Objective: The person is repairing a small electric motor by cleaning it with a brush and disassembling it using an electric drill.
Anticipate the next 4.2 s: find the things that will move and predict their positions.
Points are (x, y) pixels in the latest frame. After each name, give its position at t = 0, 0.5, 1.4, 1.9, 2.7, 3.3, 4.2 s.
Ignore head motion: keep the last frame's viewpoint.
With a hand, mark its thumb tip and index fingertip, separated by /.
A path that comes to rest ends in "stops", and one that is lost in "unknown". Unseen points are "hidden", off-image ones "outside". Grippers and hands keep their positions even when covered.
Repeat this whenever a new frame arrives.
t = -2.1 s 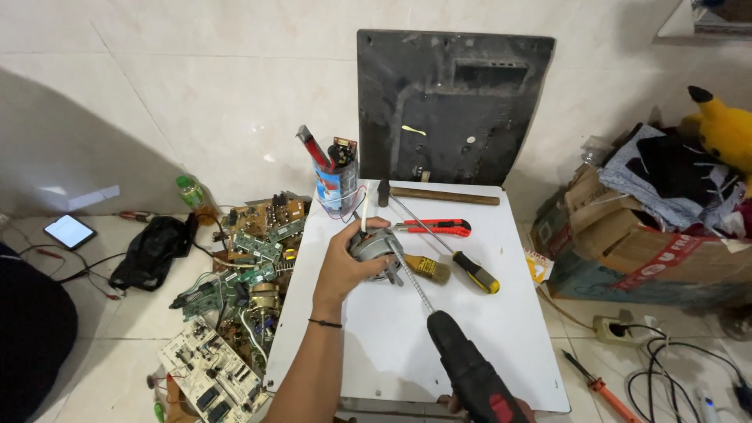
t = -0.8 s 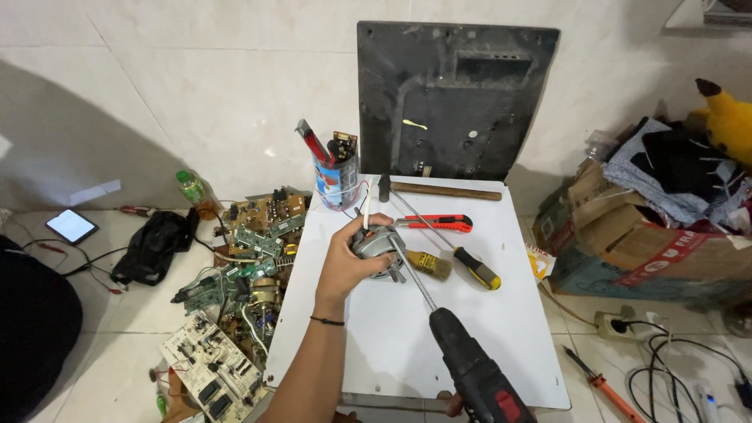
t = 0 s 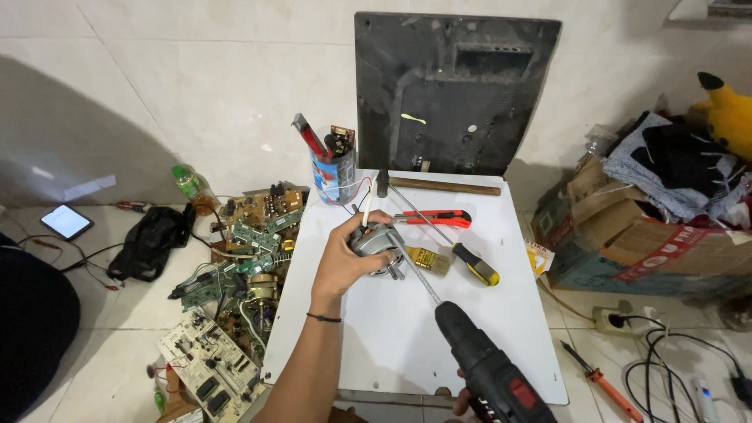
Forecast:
small silver electric motor: (376, 247) (377, 249) (375, 248) (374, 249) (381, 245) (368, 239) (371, 232)
black and red cordless drill: (488, 364) (483, 367) hidden hidden (495, 316) (430, 295) (414, 293)
left hand: (390, 261)/(389, 225) (395, 261)/(389, 225) (398, 260)/(388, 223) (398, 259)/(387, 222) (392, 251)/(388, 217) (376, 241)/(369, 209) (401, 243)/(379, 208)

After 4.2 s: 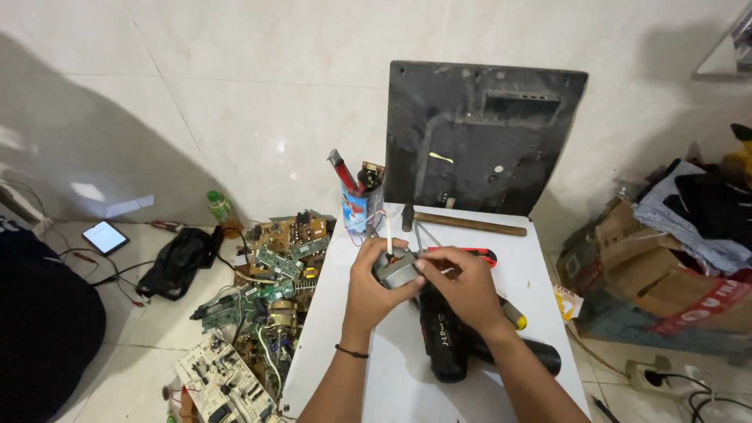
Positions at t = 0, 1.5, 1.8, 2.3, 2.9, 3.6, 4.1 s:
left hand: (427, 284)/(406, 246) (423, 278)/(419, 258) (424, 277)/(416, 258) (424, 276)/(417, 258) (419, 275)/(416, 258) (417, 273)/(409, 248) (416, 273)/(414, 258)
right hand: (419, 266)/(421, 257) (427, 275)/(430, 271) stops

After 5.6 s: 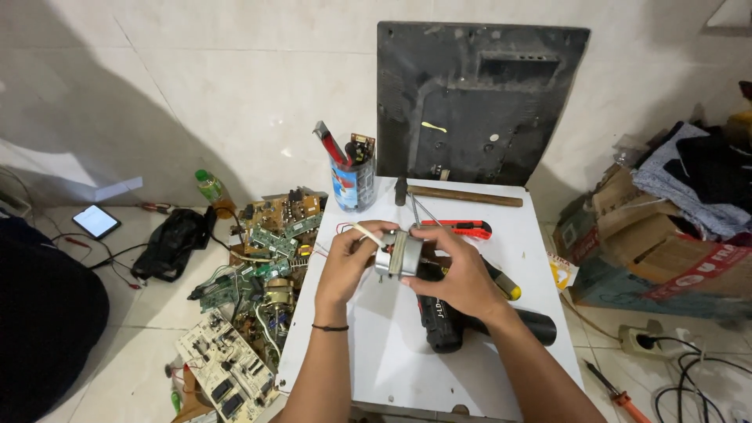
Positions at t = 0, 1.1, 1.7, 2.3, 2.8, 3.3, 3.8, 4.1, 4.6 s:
small silver electric motor: (399, 254) (395, 269) (392, 271) (389, 269) (388, 272) (390, 274) (388, 268) (392, 268) (395, 261)
left hand: (380, 235)/(391, 231) (390, 264)/(383, 252) (389, 266)/(382, 254) (384, 257)/(380, 250) (361, 263)/(362, 260) (370, 306)/(373, 300) (368, 296)/(349, 306) (409, 283)/(374, 253) (404, 279)/(382, 241)
right hand: (409, 285)/(412, 235) (403, 278)/(405, 264) (399, 271)/(399, 267) (399, 266)/(400, 263) (403, 286)/(408, 282) (393, 306)/(403, 311) (453, 291)/(446, 280) (465, 339)/(452, 274) (475, 327)/(468, 276)

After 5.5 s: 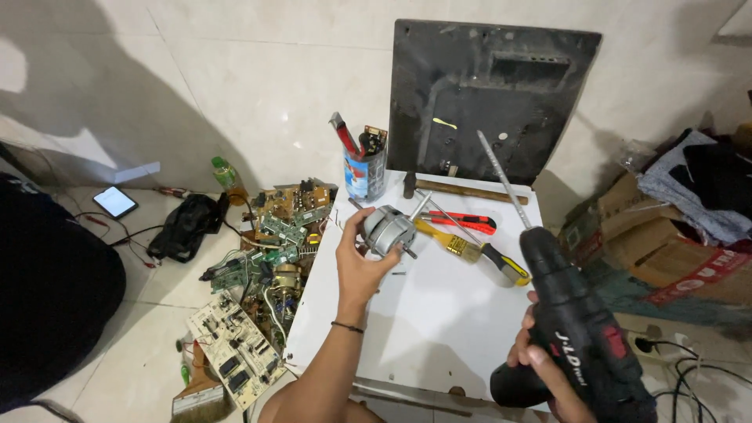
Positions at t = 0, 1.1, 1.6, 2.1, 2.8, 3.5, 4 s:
small silver electric motor: (388, 231) (357, 231) (352, 230) (332, 232) (343, 230) (366, 234) (362, 234)
black and red cordless drill: (578, 329) (593, 335) (577, 344) (589, 334) (551, 345) (452, 361) (429, 370)
left hand: (399, 251)/(375, 210) (346, 225)/(340, 210) (329, 230)/(333, 212) (300, 237)/(321, 225) (351, 232)/(323, 206) (348, 227)/(353, 204) (345, 229)/(349, 207)
right hand: (527, 354)/(540, 296) (538, 361)/(525, 299) (522, 364)/(519, 306) (524, 360)/(519, 305) (493, 378)/(485, 324) (448, 384)/(445, 362) (427, 402)/(437, 353)

